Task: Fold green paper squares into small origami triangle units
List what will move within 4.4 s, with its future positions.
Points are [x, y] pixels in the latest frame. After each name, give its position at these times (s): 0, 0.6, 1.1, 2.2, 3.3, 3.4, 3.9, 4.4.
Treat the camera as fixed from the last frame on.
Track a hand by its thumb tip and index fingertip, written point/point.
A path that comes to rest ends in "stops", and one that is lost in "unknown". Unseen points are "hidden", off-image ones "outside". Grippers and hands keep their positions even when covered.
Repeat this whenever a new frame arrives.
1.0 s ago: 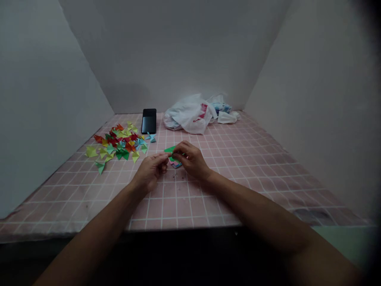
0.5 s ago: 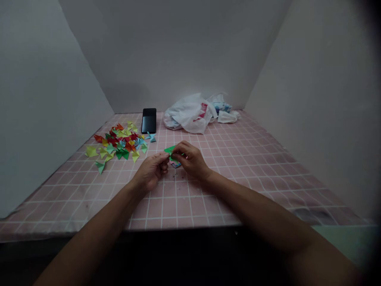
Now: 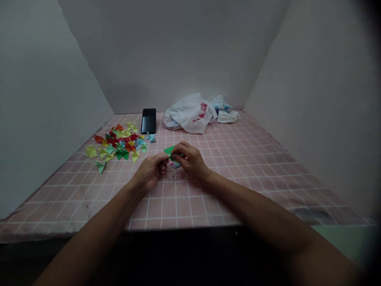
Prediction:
light green folded origami unit: hidden [174, 158] [164, 152] [100, 165] [123, 166] stops
left hand: [170, 156]/[166, 159] [173, 156]/[170, 156] [163, 153]/[161, 153] [106, 165]/[108, 162] [173, 156]/[175, 156] [174, 157]/[174, 157] [173, 158]/[172, 160] [170, 151]/[169, 154]
right hand: [173, 154]/[173, 159] [173, 153]/[174, 154] [181, 143]/[181, 144] [185, 147]/[180, 145] [182, 153]/[179, 155] stops

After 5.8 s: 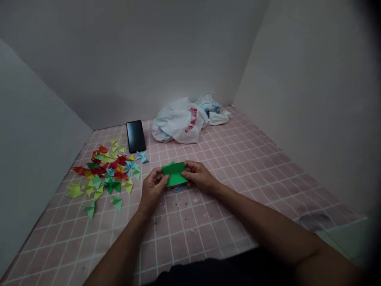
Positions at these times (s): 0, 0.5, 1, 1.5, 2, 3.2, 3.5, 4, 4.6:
left hand: [170, 175]/[167, 173] [165, 178]/[166, 178] [165, 178]/[165, 178] [173, 176]/[172, 182] [171, 174]/[169, 174] [174, 177]/[166, 169] [173, 177]/[164, 167] [170, 176]/[167, 176] [170, 176]/[166, 179]
right hand: [179, 174]/[178, 172] [184, 176]/[181, 175] [185, 176]/[184, 177] [181, 178]/[179, 177] [176, 174]/[180, 182] [176, 178]/[179, 177] [178, 176]/[178, 170] [178, 176]/[179, 176] [179, 176]/[184, 178]

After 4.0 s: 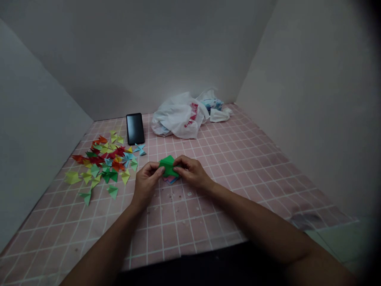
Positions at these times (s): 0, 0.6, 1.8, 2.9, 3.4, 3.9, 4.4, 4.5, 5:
green paper square: [168, 168] [169, 169] [168, 170] [167, 172] [171, 176] [170, 176] [171, 173] stops
left hand: [165, 168]/[163, 169] [165, 169]/[161, 171] [163, 167]/[162, 169] [167, 170]/[165, 173] [172, 174]/[169, 182] [170, 172]/[167, 181] stops
right hand: [173, 169]/[175, 169] [174, 168]/[178, 171] [175, 169]/[176, 167] [171, 169]/[174, 172] [173, 169]/[178, 174] [170, 171]/[179, 176] [172, 166]/[176, 172] [170, 170]/[174, 174] [169, 170]/[174, 175]

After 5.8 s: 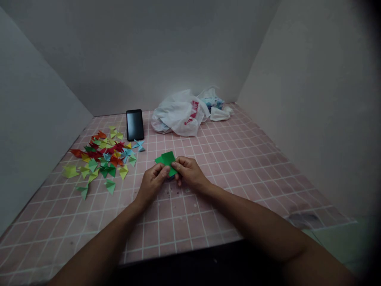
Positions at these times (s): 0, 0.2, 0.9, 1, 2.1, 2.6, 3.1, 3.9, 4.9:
green paper square: [169, 164] [169, 165] [166, 164] [166, 164] [162, 165] [159, 159] [157, 144] [161, 161] [159, 157]
left hand: [168, 167]/[165, 177] [168, 169]/[162, 179] [169, 166]/[166, 169] [170, 167]/[166, 170] [154, 159]/[154, 169] [154, 154]/[154, 153] [147, 137]/[153, 145] [161, 153]/[156, 158] [161, 153]/[156, 158]
right hand: [169, 163]/[174, 170] [174, 157]/[178, 169] [170, 164]/[173, 165] [169, 165]/[172, 165] [180, 152]/[180, 156] [173, 148]/[173, 145] [163, 145]/[162, 150] [161, 148]/[169, 154] [163, 144]/[170, 156]

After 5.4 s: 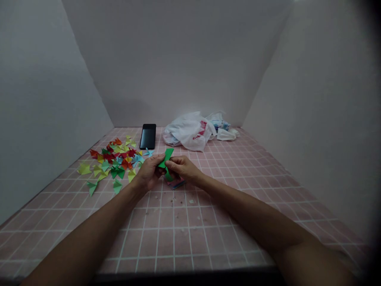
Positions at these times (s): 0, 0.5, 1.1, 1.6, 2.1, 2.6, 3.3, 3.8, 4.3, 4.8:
left hand: [169, 155]/[164, 160] [172, 156]/[165, 164] [169, 157]/[165, 153] [166, 154]/[164, 156] [166, 154]/[164, 156] [170, 157]/[166, 156] [169, 158]/[167, 156] [167, 155]/[163, 152] stops
right hand: [164, 162]/[170, 173] [170, 156]/[169, 153] [175, 150]/[175, 155] [174, 150]/[176, 157] [173, 154]/[177, 159] [177, 149]/[180, 157] [173, 153]/[176, 157] [173, 155]/[174, 159] [171, 156]/[174, 162] [172, 156]/[175, 162]

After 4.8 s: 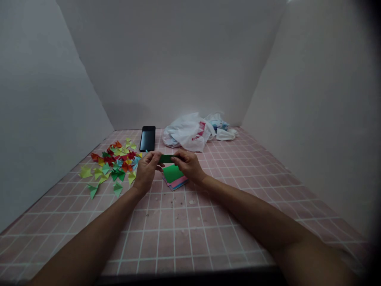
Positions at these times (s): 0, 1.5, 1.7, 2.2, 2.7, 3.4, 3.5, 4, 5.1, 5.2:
green paper square: [166, 159] [168, 163] [170, 164] [170, 166] [169, 165] [167, 166] [167, 166] stops
left hand: [163, 153]/[162, 156] [168, 159]/[164, 160] [171, 164]/[167, 164] [170, 162]/[168, 165] [170, 162]/[169, 164] [168, 158]/[167, 159] [170, 158]/[168, 162] [171, 158]/[167, 163] stops

